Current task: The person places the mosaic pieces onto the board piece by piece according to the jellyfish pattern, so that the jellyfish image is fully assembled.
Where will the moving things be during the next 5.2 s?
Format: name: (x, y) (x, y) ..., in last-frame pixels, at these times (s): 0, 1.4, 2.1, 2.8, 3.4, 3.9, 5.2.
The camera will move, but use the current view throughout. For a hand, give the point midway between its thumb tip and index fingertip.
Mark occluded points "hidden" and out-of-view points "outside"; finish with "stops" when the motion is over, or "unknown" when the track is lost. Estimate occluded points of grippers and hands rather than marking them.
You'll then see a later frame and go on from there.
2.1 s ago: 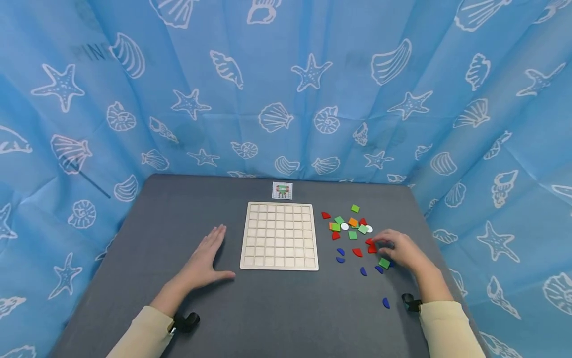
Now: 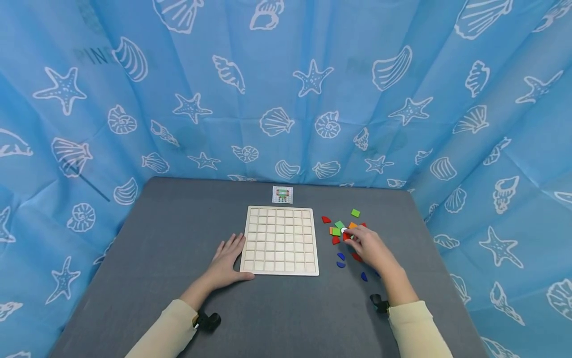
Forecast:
red quarter-circle tile: (347, 237) (310, 219) (299, 218) stops
right hand: (350, 238) (315, 220) (302, 219) (300, 221) (300, 221) (317, 215) (343, 224)

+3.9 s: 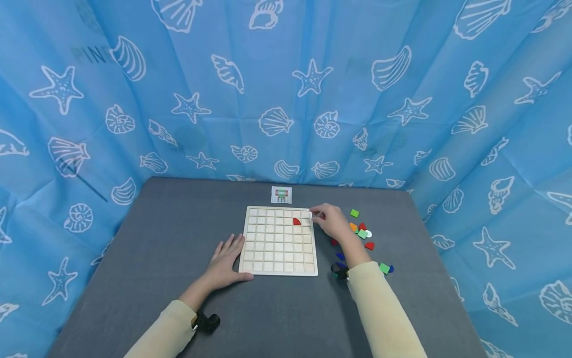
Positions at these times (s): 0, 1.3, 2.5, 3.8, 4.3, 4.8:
green square tile: hidden (337, 224) (310, 215) (287, 221) stops
right hand: (316, 215) (342, 224) (315, 215) (292, 221) (303, 212) (323, 209)

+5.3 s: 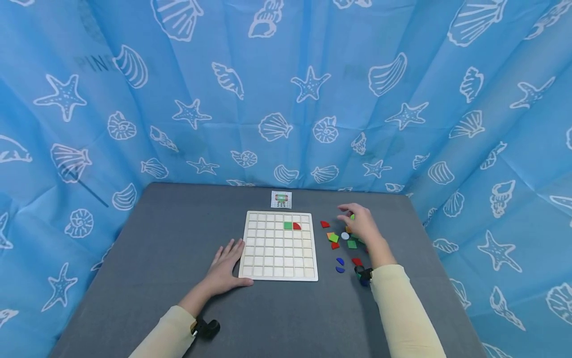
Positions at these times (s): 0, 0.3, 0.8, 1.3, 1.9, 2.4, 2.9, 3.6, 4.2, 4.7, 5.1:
lime green square tile: (353, 217) (353, 217) (354, 217) (351, 214) (326, 207) (303, 212) (287, 219) (280, 225) stops
right hand: (344, 213) (357, 215) (359, 218) (357, 214) (331, 207) (308, 211) (292, 219) (284, 225) (285, 224) (298, 218) (311, 220)

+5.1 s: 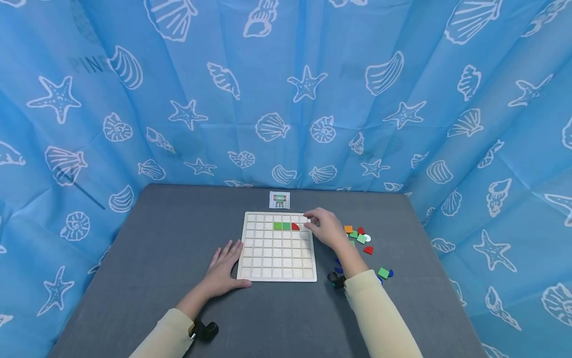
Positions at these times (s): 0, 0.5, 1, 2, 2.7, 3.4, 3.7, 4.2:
lime green square tile: hidden hidden (331, 236) (324, 238) (321, 232) (300, 222) (291, 222) (276, 222)
right hand: (309, 221) (326, 228) (334, 237) (331, 238) (326, 233) (305, 223) (296, 222) (282, 223)

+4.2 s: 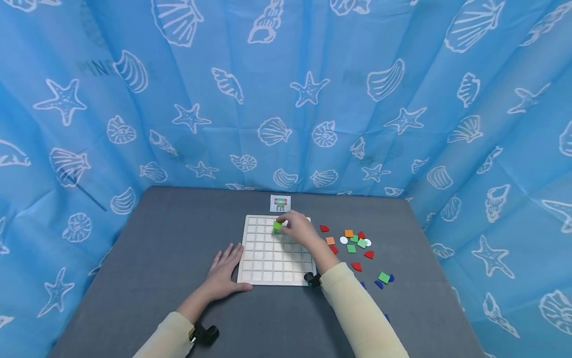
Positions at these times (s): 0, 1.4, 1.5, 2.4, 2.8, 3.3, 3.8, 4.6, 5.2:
red quarter-circle tile: (324, 228) (324, 228) (324, 228) (324, 228) (324, 228) (318, 225) (306, 223) (276, 223) (262, 227)
right hand: (283, 226) (274, 228) (276, 226) (328, 229) (330, 230) (323, 227) (312, 225) (281, 225) (267, 228)

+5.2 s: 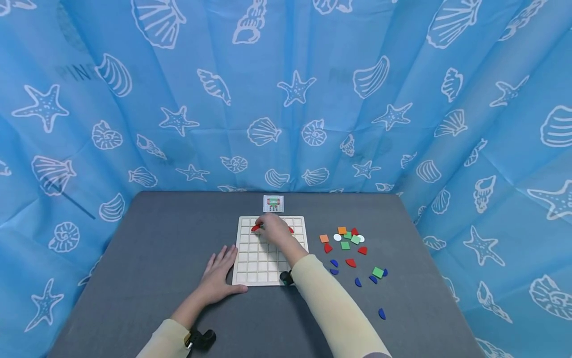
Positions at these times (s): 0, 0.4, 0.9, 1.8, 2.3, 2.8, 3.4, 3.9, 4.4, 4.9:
orange square tile: (324, 238) (324, 238) (324, 238) (324, 238) (324, 237) (324, 237) (320, 237) (307, 233) (295, 233) (290, 238)
right hand: (261, 228) (259, 231) (257, 230) (279, 225) (308, 225) (325, 236) (326, 238) (312, 233) (300, 234) (295, 239)

